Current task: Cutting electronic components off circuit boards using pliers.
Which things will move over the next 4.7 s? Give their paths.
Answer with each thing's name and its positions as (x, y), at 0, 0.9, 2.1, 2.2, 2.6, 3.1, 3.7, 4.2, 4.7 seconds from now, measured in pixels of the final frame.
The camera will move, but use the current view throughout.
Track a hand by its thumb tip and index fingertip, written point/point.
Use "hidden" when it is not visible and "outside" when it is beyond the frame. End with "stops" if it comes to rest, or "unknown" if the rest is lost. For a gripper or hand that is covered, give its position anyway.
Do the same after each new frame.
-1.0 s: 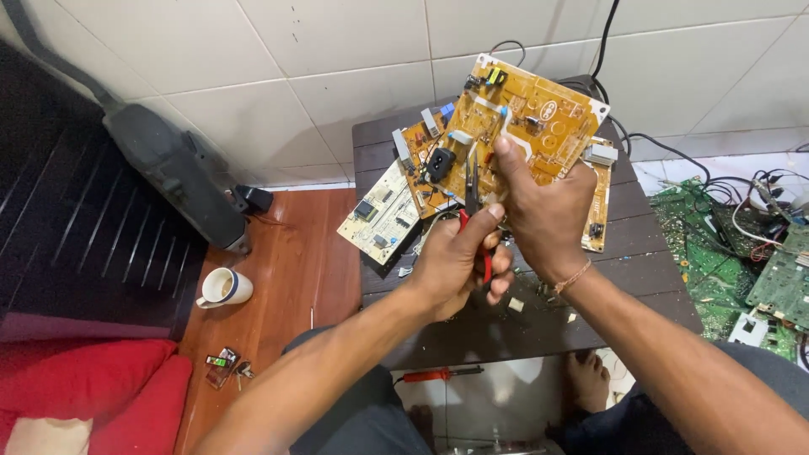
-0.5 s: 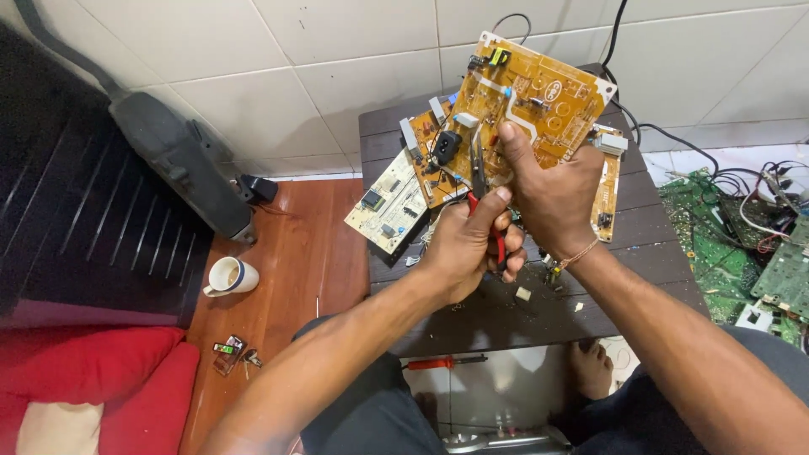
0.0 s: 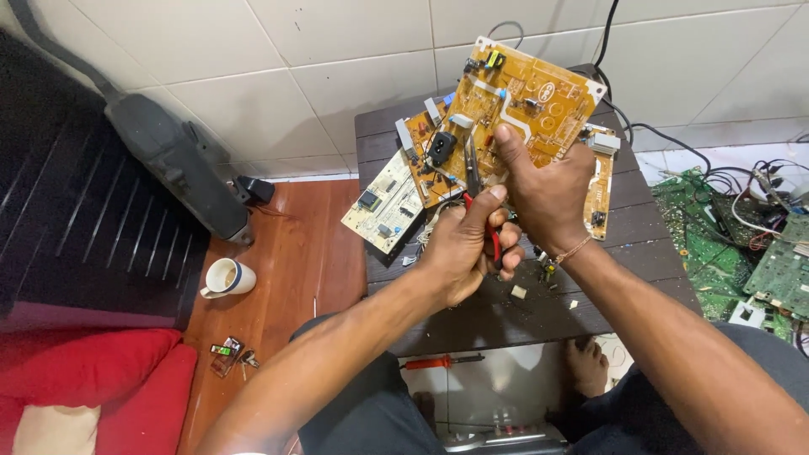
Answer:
orange circuit board with black power socket: (516, 114) (532, 138) (532, 125) (562, 120) (616, 120) (593, 140) (595, 124) (594, 118) (601, 113)
red-handled pliers: (477, 200) (495, 218) (506, 262) (510, 269) (515, 277) (521, 269) (485, 269) (484, 265) (514, 255)
left hand: (504, 185)/(497, 221) (524, 224)/(515, 246) (540, 277)/(513, 301) (539, 294)/(518, 316) (525, 293)/(505, 298) (467, 293)/(525, 249) (449, 287)/(489, 259) (456, 280)/(485, 255) (510, 267)/(535, 243)
right hand: (488, 114)/(505, 161) (529, 135)/(569, 170) (516, 101)/(551, 143) (562, 88)/(581, 131) (632, 94)/(659, 142) (609, 116)/(623, 134) (590, 124)/(610, 129) (590, 124)/(601, 109) (600, 116)/(608, 118)

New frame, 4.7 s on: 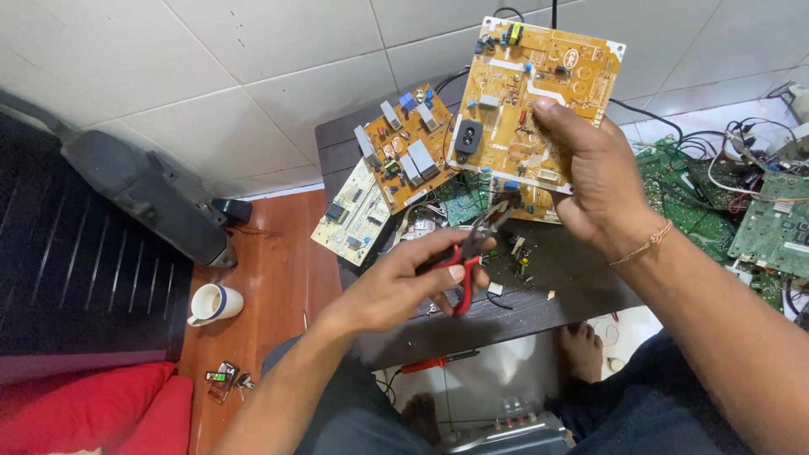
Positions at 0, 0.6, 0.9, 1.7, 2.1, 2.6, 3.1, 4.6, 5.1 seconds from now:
orange circuit board with black power socket: (535, 104) (512, 119) (497, 140) (496, 143) (500, 135) (504, 137) (480, 160) (475, 161) (462, 137)
red-handled pliers: (466, 257) (448, 236) (453, 236) (447, 240) (448, 239) (452, 235) (447, 229) (438, 231) (443, 217)
left hand: (462, 270)/(488, 242) (448, 246)/(472, 217) (452, 246)/(477, 222) (442, 243)/(470, 242) (448, 248)/(470, 243) (453, 239)/(473, 239) (444, 220)/(470, 230) (443, 228)/(452, 241) (449, 209)/(458, 220)
right hand: (533, 107)/(544, 108) (505, 109)/(512, 117) (472, 121)/(491, 131) (513, 109)/(512, 120) (524, 94)/(517, 108) (533, 107)/(521, 153) (513, 140)/(507, 178) (501, 174)/(495, 195) (467, 171)/(473, 207)

